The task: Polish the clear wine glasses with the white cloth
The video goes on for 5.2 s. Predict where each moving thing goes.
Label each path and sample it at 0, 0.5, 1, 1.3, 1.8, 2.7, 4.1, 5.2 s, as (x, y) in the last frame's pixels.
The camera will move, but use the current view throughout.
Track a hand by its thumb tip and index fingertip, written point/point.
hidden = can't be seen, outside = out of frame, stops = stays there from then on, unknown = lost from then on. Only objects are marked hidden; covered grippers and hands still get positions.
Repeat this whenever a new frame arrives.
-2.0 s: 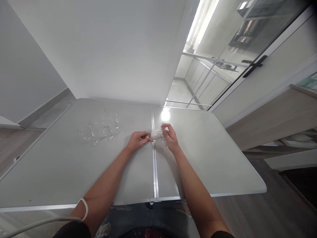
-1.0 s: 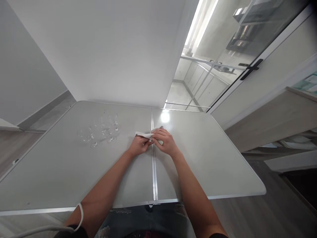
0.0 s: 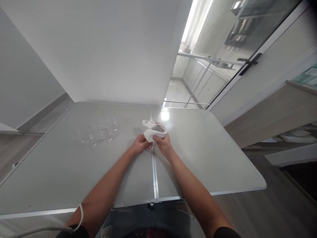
white cloth: (153, 132) (155, 129) (149, 132) (151, 135) (149, 143) (146, 142) (158, 134) (146, 142)
clear wine glass: (155, 134) (156, 134) (151, 133) (149, 132) (147, 132) (145, 132) (142, 130) (135, 128)
left hand: (153, 142)/(150, 148) (154, 140)/(151, 146) (148, 137)/(144, 142) (149, 137)/(151, 137) (145, 133)/(150, 129) (145, 132)/(146, 126) (147, 132)/(141, 127) (141, 128)/(134, 123)
right hand: (154, 137)/(157, 125) (155, 133)/(161, 124) (149, 135)/(147, 133) (152, 137)/(150, 135) (147, 143)/(146, 143) (148, 139)/(146, 141) (159, 131)/(158, 130) (150, 137)/(149, 141)

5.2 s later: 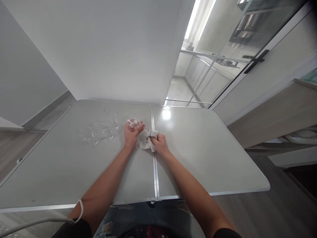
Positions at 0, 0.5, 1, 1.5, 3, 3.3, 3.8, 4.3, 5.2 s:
white cloth: (147, 140) (159, 140) (158, 138) (168, 136) (184, 136) (161, 138) (163, 144) (184, 133) (171, 135)
clear wine glass: (136, 126) (143, 129) (145, 132) (165, 128) (191, 122) (156, 123) (160, 132) (182, 124) (181, 124)
left hand: (142, 126)/(135, 121) (145, 128)/(142, 121) (151, 132)/(146, 122) (152, 134)/(150, 125) (154, 136)/(152, 142) (152, 134)/(155, 128) (156, 139)/(158, 136) (155, 136)/(156, 132) (151, 133)/(151, 132)
right hand: (152, 135)/(150, 139) (163, 128)/(160, 134) (153, 134)/(152, 131) (164, 128)/(163, 128) (182, 126)/(180, 129) (160, 134)/(158, 137) (155, 137)/(155, 134) (182, 123)/(184, 123) (104, 141)/(99, 132)

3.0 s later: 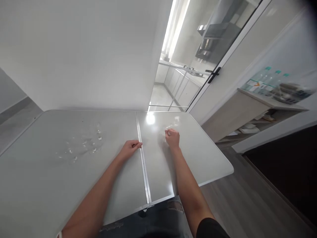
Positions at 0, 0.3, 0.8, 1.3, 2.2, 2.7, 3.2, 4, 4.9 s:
white cloth: (168, 139) (148, 143) (151, 149) (168, 136) (157, 139) (147, 142) (144, 138) (148, 137) (144, 141)
clear wine glass: (173, 126) (142, 130) (147, 138) (166, 128) stops
clear wine glass: (92, 144) (92, 144) (92, 144) (92, 144) (90, 147) (131, 141) (135, 139) (126, 135) (140, 143)
left hand: (142, 143)/(140, 149) (140, 141)/(142, 135) (144, 145)/(145, 143) (142, 143)/(143, 139) (138, 140)/(138, 139) (122, 134)/(137, 140) (139, 141)/(139, 140) (126, 133)/(130, 130) (138, 143)/(140, 145)
right hand: (166, 130)/(165, 133) (147, 140)/(145, 143) (142, 143)/(142, 140) (165, 128)/(167, 127) (87, 155)/(80, 147) (137, 131)/(139, 133) (144, 134)/(145, 127) (151, 130)/(150, 130) (147, 137)/(142, 128)

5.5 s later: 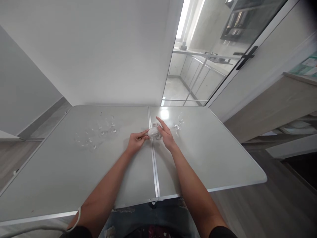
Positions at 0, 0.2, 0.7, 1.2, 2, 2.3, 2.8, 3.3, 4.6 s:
white cloth: (155, 132) (155, 135) (154, 133) (155, 130) (152, 131) (159, 140) (149, 123) hidden (143, 137)
left hand: (149, 137)/(149, 131) (148, 137)/(150, 133) (149, 137)/(150, 131) (149, 136)/(149, 130) (153, 141)/(153, 139) (149, 139)/(150, 136) (145, 132)/(145, 129) (149, 138)/(147, 142) (144, 131)/(141, 126)
right hand: (159, 126)/(156, 119) (159, 131)/(153, 124) (159, 129)/(154, 122) (160, 126)/(156, 121) (157, 132)/(154, 134) (156, 129)/(154, 131) (154, 133)/(149, 124) (147, 138)/(143, 135) (144, 138)/(142, 134)

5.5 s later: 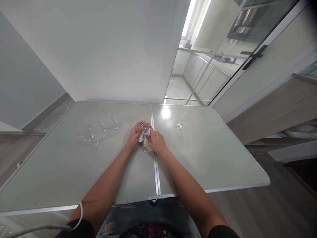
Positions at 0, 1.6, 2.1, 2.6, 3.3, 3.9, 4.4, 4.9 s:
white cloth: (146, 139) hidden (149, 141) (152, 130) (150, 132) (147, 137) (149, 136) (152, 137)
left hand: (141, 128)/(145, 122) (138, 128)/(146, 125) (140, 126)/(144, 123) (146, 130)/(138, 123) (146, 129)/(140, 127) (146, 130)/(141, 128) (145, 128)/(140, 127) (145, 127)/(144, 126)

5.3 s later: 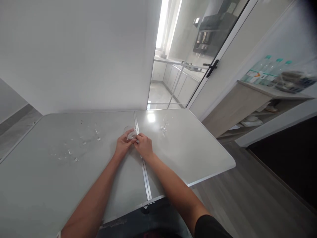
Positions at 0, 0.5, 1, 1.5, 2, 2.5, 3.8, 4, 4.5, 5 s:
white cloth: (159, 141) (180, 139) (182, 140) (183, 141) (121, 148) (128, 138) (139, 146) (144, 141) (141, 132) (144, 142)
clear wine glass: (131, 134) (186, 125) (182, 125) (178, 125) stops
clear wine glass: (97, 132) (97, 132) (97, 132) (97, 132) (97, 132) (117, 127) (118, 136) (117, 133) (135, 136) (141, 142)
left hand: (136, 139)/(133, 132) (130, 134)/(128, 146) (130, 134)/(129, 146) (131, 135)/(131, 146) (131, 138)/(131, 138) (127, 134)/(129, 135) (128, 137)/(127, 136) (126, 134)/(125, 131) (137, 143)/(134, 137) (142, 148)/(141, 136)
right hand: (135, 140)/(134, 140) (177, 126)/(177, 127) unknown

